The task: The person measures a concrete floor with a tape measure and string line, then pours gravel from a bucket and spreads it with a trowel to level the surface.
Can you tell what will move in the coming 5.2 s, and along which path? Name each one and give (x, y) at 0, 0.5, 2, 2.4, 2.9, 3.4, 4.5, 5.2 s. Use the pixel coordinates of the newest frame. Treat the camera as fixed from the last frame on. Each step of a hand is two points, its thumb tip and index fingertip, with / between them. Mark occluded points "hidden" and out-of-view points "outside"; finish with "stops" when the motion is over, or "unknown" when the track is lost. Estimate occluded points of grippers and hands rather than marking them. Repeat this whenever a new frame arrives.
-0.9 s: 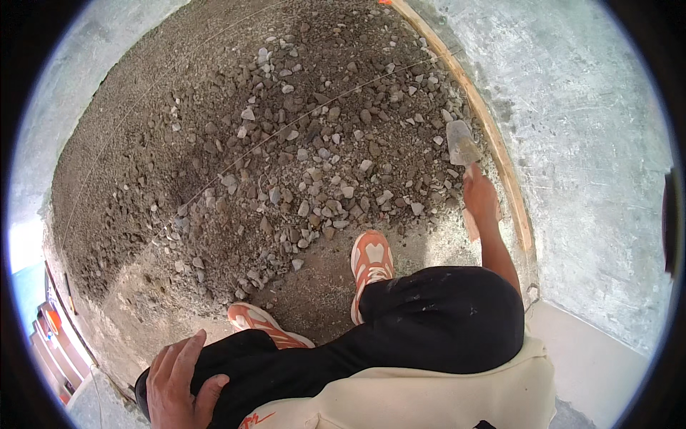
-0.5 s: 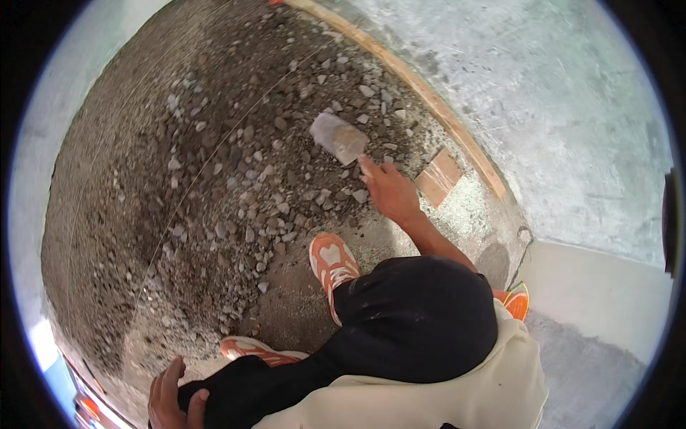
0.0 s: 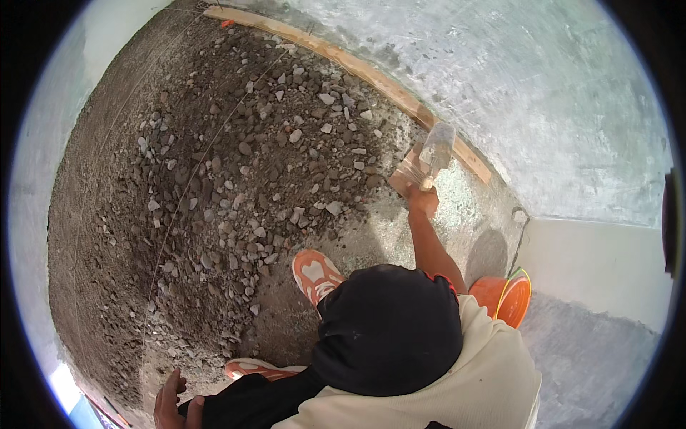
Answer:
metal trowel with wooden handle: (434, 159) (552, 202) (369, 163) (333, 191) (333, 191) (333, 191) (330, 194) (278, 145)
small wooden float: (409, 174) (516, 178) (489, 170) stops
long wooden plank: (368, 73) (368, 73) (368, 73) (365, 67) (352, 67) (358, 65) (315, 59) (315, 59)
left hand: (194, 399)/(178, 372) (194, 388)/(177, 360) (195, 388)/(175, 359) (193, 383)/(177, 358) (195, 381)/(177, 354) (196, 379)/(177, 351) (202, 382)/(177, 356) (205, 396)/(177, 370)
right hand: (412, 184)/(425, 187) (523, 200)/(524, 201) (382, 198)/(388, 197) (439, 110)/(440, 121) (406, 99)/(413, 111) (410, 94)/(411, 108) (383, 194)/(382, 182) (305, 147)/(309, 134)

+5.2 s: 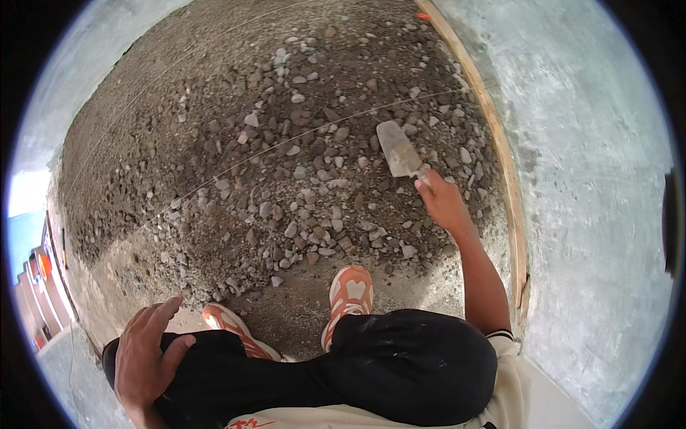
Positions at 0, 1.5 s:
metal trowel with wooden handle: (405, 160) (148, 270)
left hand: (189, 344)/(173, 301) (154, 417)/(146, 398)
right hand: (423, 180)/(431, 168) (155, 289)/(164, 288)

